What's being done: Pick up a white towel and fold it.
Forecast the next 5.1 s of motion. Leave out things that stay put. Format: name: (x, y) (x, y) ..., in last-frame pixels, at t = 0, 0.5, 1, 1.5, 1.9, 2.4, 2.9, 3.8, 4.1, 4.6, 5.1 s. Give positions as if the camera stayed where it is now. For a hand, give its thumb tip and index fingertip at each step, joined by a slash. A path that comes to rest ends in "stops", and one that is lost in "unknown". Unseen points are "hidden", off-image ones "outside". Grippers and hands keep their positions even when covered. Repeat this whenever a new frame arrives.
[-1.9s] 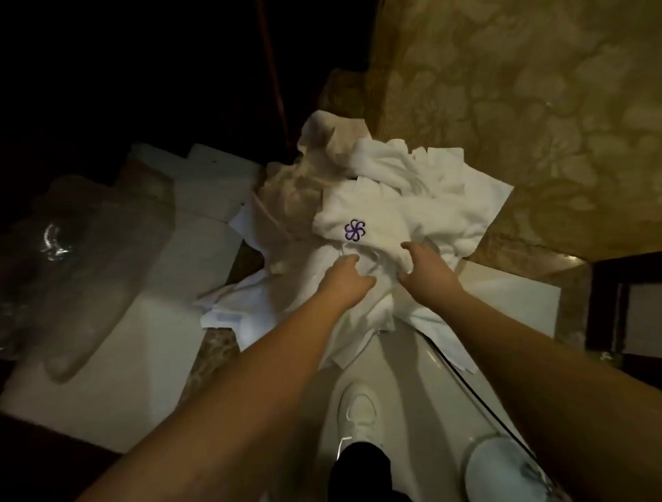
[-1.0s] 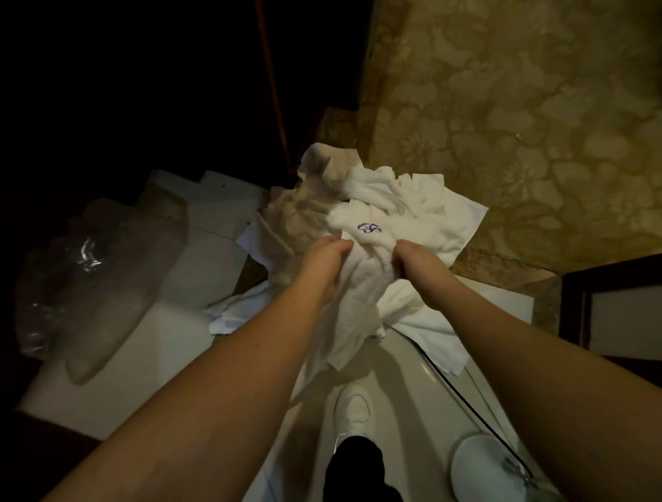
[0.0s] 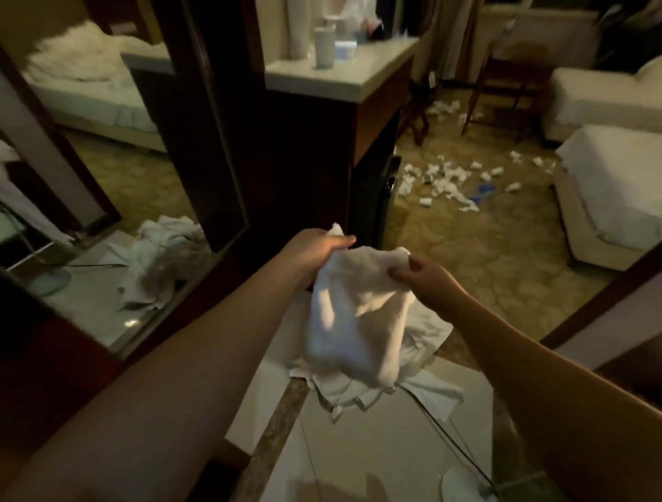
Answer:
white towel with purple flower logo: (358, 311) outside hidden hidden hidden hidden hidden hidden hidden hidden hidden
left hand: (354, 241)/(349, 251) (321, 258)/(334, 256) unknown
right hand: (388, 269)/(390, 265) (427, 402)/(429, 388) unknown

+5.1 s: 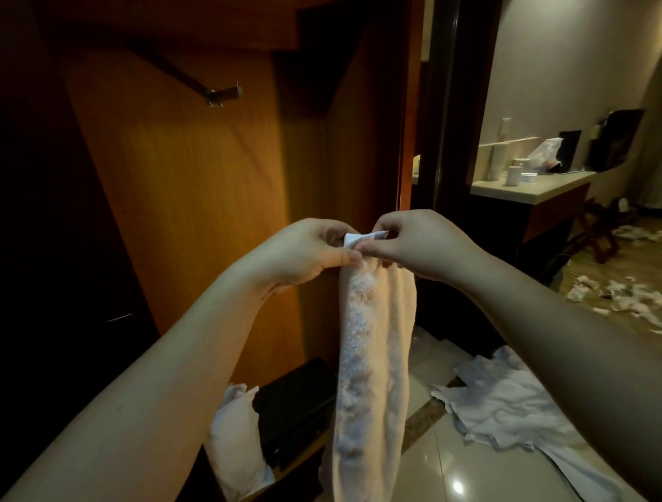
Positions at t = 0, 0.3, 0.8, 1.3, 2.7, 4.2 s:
white towel with purple flower logo: (372, 367) (351, 368) (336, 357) (365, 343) (351, 393) (372, 397)
left hand: (357, 255)/(368, 248) (323, 242)/(333, 242) (289, 254)/(301, 251) (300, 248)/(310, 245) (329, 292)/(327, 290) (353, 288)/(351, 281)
right hand: (351, 241)/(368, 247) (398, 293)/(412, 288) (390, 266)/(391, 253) (406, 242)/(411, 236) (355, 284)/(344, 286) (358, 256)/(342, 235)

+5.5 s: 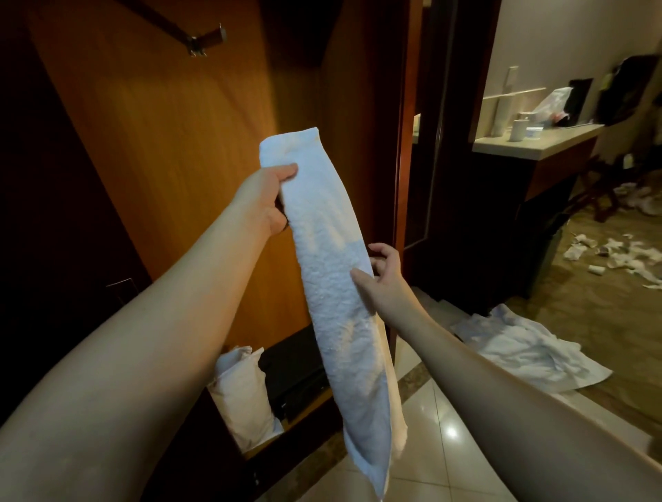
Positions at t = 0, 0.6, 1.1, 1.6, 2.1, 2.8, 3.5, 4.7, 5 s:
white towel with purple flower logo: (341, 305) (352, 314) (362, 294) (354, 218) (360, 197) (371, 203) (371, 221) (359, 244) (356, 250)
left hand: (306, 175)/(301, 181) (303, 184)/(291, 189) (316, 223)/(335, 247) (379, 267)/(328, 227) (368, 238)/(344, 220) (315, 282)/(312, 282) (282, 311)/(279, 314) unknown
right hand: (349, 268)/(373, 243) (355, 331)/(344, 328) (365, 235)/(352, 241) (366, 162)/(354, 177) (364, 143)/(376, 163) (415, 136)/(414, 157) (437, 156)/(446, 171) unknown

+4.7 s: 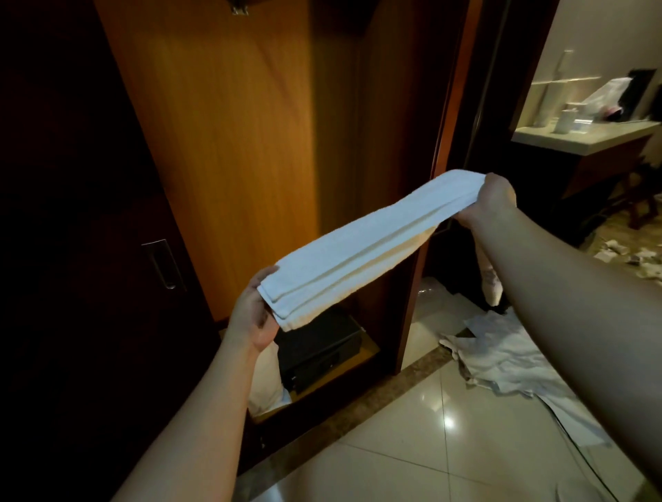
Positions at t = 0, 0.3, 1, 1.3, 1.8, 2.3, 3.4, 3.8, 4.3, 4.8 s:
white towel with purple flower logo: (402, 224) (396, 230) (375, 167) (378, 142) (383, 115) (412, 106) outside outside outside outside

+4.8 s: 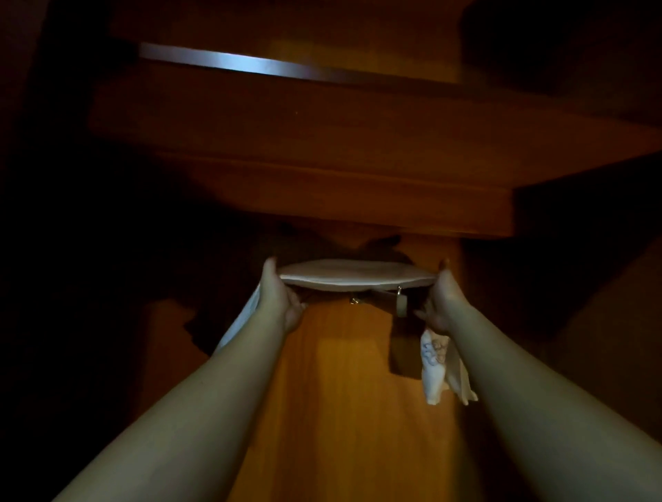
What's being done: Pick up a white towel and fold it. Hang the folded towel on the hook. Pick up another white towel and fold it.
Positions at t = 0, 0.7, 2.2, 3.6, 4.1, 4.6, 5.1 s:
white towel with purple flower logo: (357, 274) (363, 344) (344, 447) stops
left hand: (280, 254)/(301, 262) (341, 370)/(376, 396) outside unknown
right hand: (443, 260)/(423, 277) (398, 365)/(387, 383) outside unknown

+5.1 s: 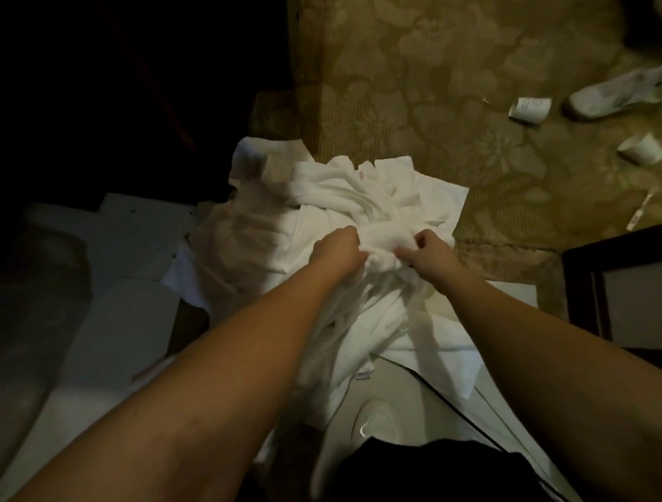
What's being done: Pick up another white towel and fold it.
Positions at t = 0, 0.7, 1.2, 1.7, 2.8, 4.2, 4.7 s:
white towel: (381, 254) (333, 259) hidden hidden hidden hidden hidden
left hand: (363, 251)/(353, 242) (185, 388)/(45, 371) unknown
right hand: (394, 248)/(410, 247) (470, 248)/(566, 257) unknown

